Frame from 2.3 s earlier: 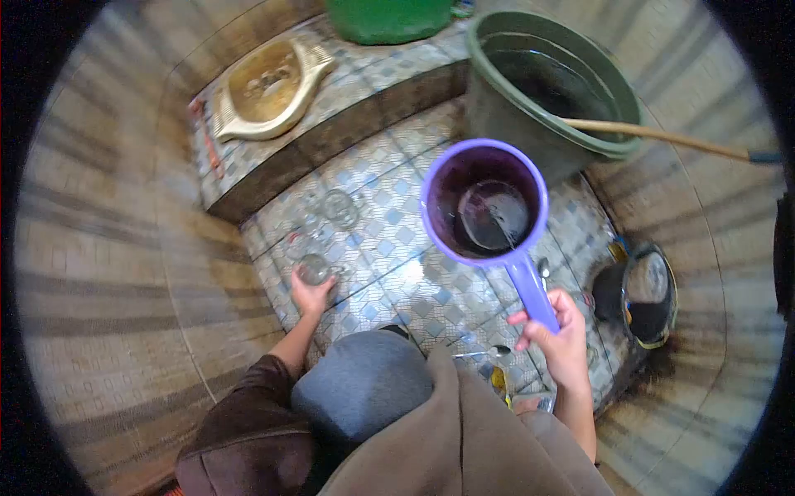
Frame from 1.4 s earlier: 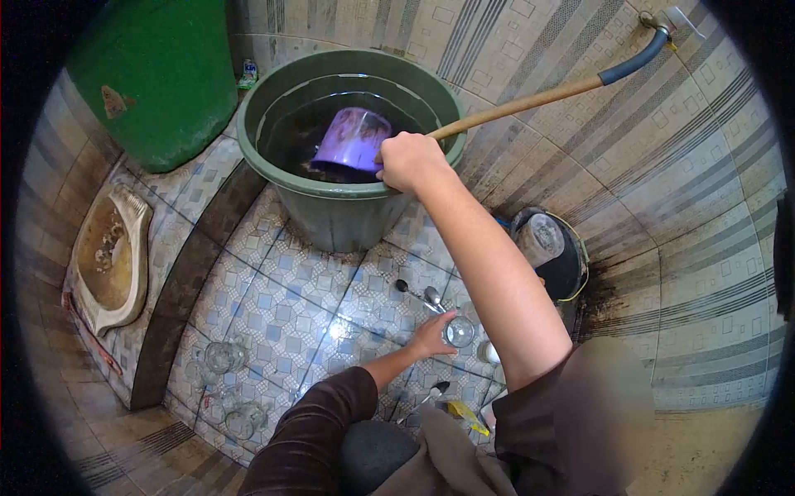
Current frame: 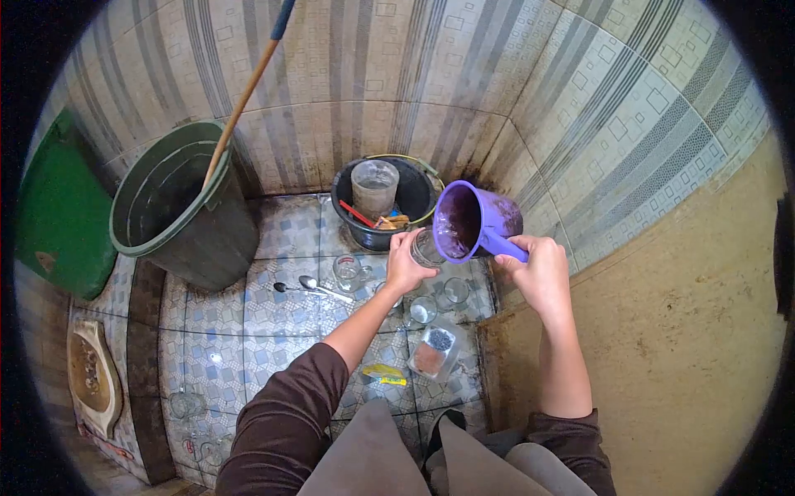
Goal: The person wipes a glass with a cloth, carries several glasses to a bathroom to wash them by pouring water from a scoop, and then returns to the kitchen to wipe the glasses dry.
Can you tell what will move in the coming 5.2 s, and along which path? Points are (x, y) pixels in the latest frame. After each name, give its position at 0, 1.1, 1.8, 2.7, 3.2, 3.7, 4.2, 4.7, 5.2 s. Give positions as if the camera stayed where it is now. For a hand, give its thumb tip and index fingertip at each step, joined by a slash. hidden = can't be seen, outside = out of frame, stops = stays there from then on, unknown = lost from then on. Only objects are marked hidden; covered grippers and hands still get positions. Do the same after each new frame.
purple plastic water scoop: (476, 223) (499, 226) (482, 197) (165, 211) (244, 174) (464, 223) (439, 155) (172, 204) (164, 212)
large dimpled glass mug: (427, 248) (454, 261) (428, 286) (231, 288) (309, 267) (421, 276) (423, 262) (261, 278) (327, 255)
left hand: (436, 271)/(420, 230) (457, 281)/(445, 246) (424, 258)/(446, 281) (208, 272)/(238, 276) (294, 241)/(319, 252) (433, 271)/(422, 256) (426, 287)/(409, 247) (277, 296)/(247, 266) (343, 267)/(356, 233)
right hand: (504, 258)/(511, 243) (527, 268)/(531, 251) (512, 242)/(513, 227) (168, 206)/(174, 198) (311, 181)/(319, 171) (517, 264)/(523, 251) (484, 230)/(487, 209) (197, 193)/(200, 190) (365, 242)/(356, 239)

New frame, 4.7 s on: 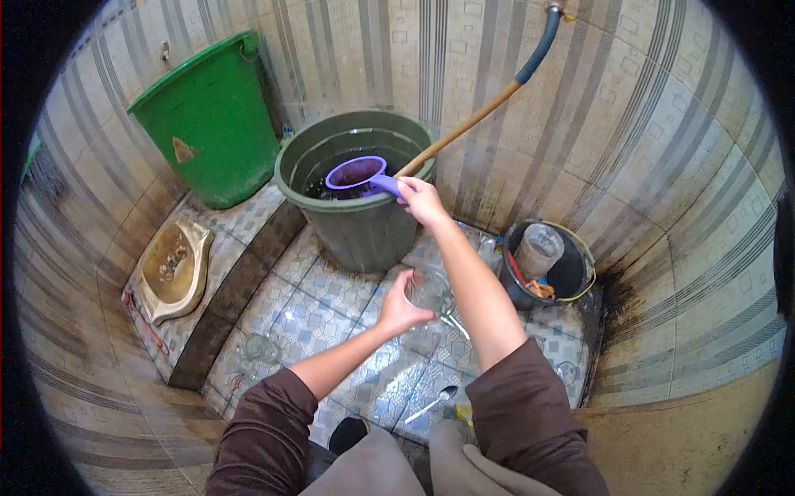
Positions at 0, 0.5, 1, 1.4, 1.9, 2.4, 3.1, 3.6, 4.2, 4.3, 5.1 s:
large dimpled glass mug: (429, 291) (498, 300) (416, 294) (215, 352) (230, 312) hidden hidden hidden hidden hidden hidden
smooth clear glass mug: (261, 348) (261, 348) (272, 357) (282, 365) (296, 375) outside hidden hidden hidden hidden hidden
left hand: (436, 314)/(419, 273) (505, 316)/(531, 293) (427, 313)/(411, 267) (209, 352)/(207, 332) (203, 308)/(237, 290) unknown
right hand: (400, 185)/(400, 182) (517, 299)/(510, 292) (462, 296)/(467, 303) (323, 365)/(314, 356) (297, 370)/(307, 381) outside unknown

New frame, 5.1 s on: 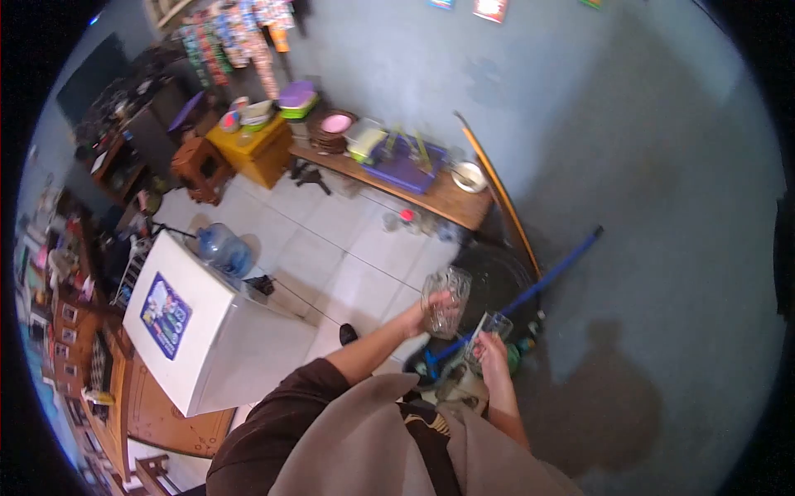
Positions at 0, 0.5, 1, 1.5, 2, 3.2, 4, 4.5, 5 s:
large dimpled glass mug: (446, 301) (281, 191) (236, 140) (181, 150) (158, 152) (110, 195) (96, 179) (92, 187) (92, 178)
smooth clear glass mug: (489, 337) (337, 205) (247, 125) (200, 129) (161, 135) (113, 187) (98, 175) (98, 178) (99, 170)
pinkish striped cloth: hidden (142, 201) (142, 201) (142, 201) (142, 201) (113, 184) (98, 169) (109, 178) (100, 173)
left hand: (445, 293)/(457, 296) (266, 193)/(276, 187) (216, 146)/(221, 147) (189, 141)/(192, 139) (172, 137)/(170, 139) (113, 189)/(116, 187) (98, 176)/(100, 174) (97, 179)/(97, 180) (101, 170)/(97, 175)
right hand: (483, 333)/(484, 336) (274, 203)/(290, 189) (243, 145)/(247, 139) (201, 125)/(201, 133) (163, 136)/(163, 140) (112, 181)/(111, 184) (96, 173)/(91, 176) (105, 177)/(107, 182) (101, 170)/(99, 173)

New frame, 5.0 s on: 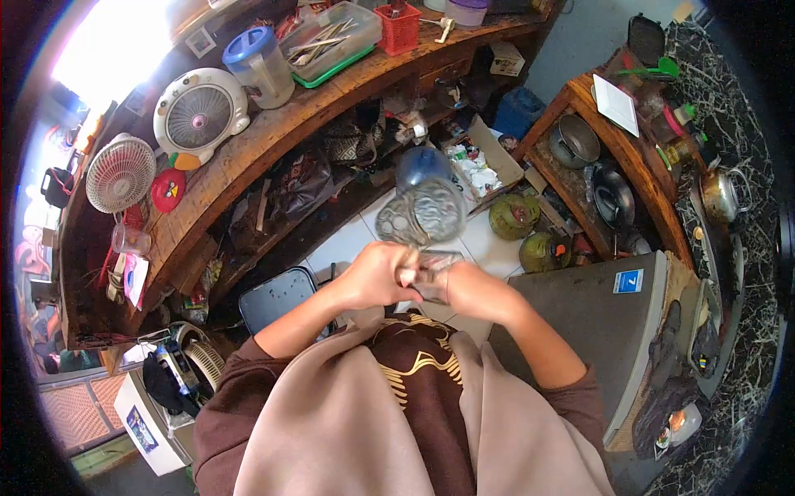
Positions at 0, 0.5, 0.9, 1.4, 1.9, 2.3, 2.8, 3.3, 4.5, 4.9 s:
large dimpled glass mug: (422, 213) (431, 226) (437, 236) (374, 198) (381, 212) (386, 173) (353, 160) (344, 149) (405, 188) (406, 186)
smooth clear glass mug: (430, 278) (421, 282) (415, 294) (407, 253) (401, 251) (416, 254) (368, 239) (414, 248) (334, 272) (332, 277)
pinkish striped cloth: (425, 279) (432, 265) (439, 252) (450, 231) (398, 244) (434, 281) (418, 255) (430, 253) (439, 222) (416, 216)
left hand: (418, 300)/(400, 274) (408, 286)/(397, 273) (404, 301)/(396, 280) (403, 236)/(378, 238) (389, 227)/(389, 226) (384, 205)/(381, 222) (322, 182)/(354, 200) (376, 201)/(375, 205) (363, 195)/(355, 237) (365, 202)/(354, 243)
right hand: (436, 287)/(422, 275) (419, 263)/(404, 250) (395, 292)/(386, 268) (446, 233)/(453, 223) (394, 263)/(407, 216) (441, 280)/(461, 211) (437, 228)/(410, 209) (449, 238)/(428, 224) (440, 240)/(458, 229) (398, 264)/(406, 225)

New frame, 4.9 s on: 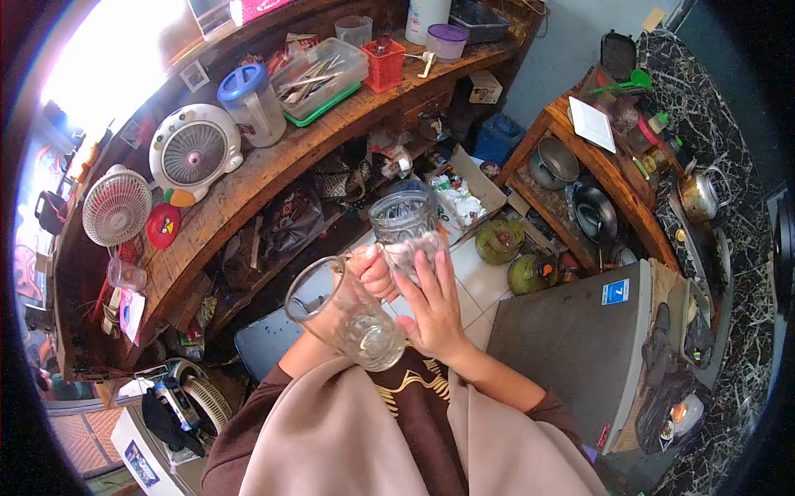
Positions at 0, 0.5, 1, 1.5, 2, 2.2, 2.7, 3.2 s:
large dimpled glass mug: (407, 227) (408, 255) (412, 246) (411, 248) (417, 268) (418, 264) (411, 219) (466, 139)
smooth clear glass mug: (344, 314) (322, 323) (335, 331) (410, 326) (410, 338) (404, 337) (391, 277) (463, 173)
pinkish striped cloth: (417, 254) (437, 207) (441, 248) (450, 245) (418, 262) (408, 258) (404, 215) (506, 151)
left hand: (371, 243)/(362, 281) (361, 255)/(348, 290) (367, 259)/(353, 294) (415, 294)/(386, 291) (416, 313)/(394, 306) (413, 314)/(388, 307) (404, 263)/(381, 256) (471, 155)/(455, 158)
right hand: (403, 298)/(409, 262) (430, 242)/(426, 209) (458, 262)/(448, 236) (471, 278)/(464, 258) (411, 272)/(395, 248) (411, 276)/(395, 250) (416, 238)/(402, 211) (505, 147)/(513, 146)

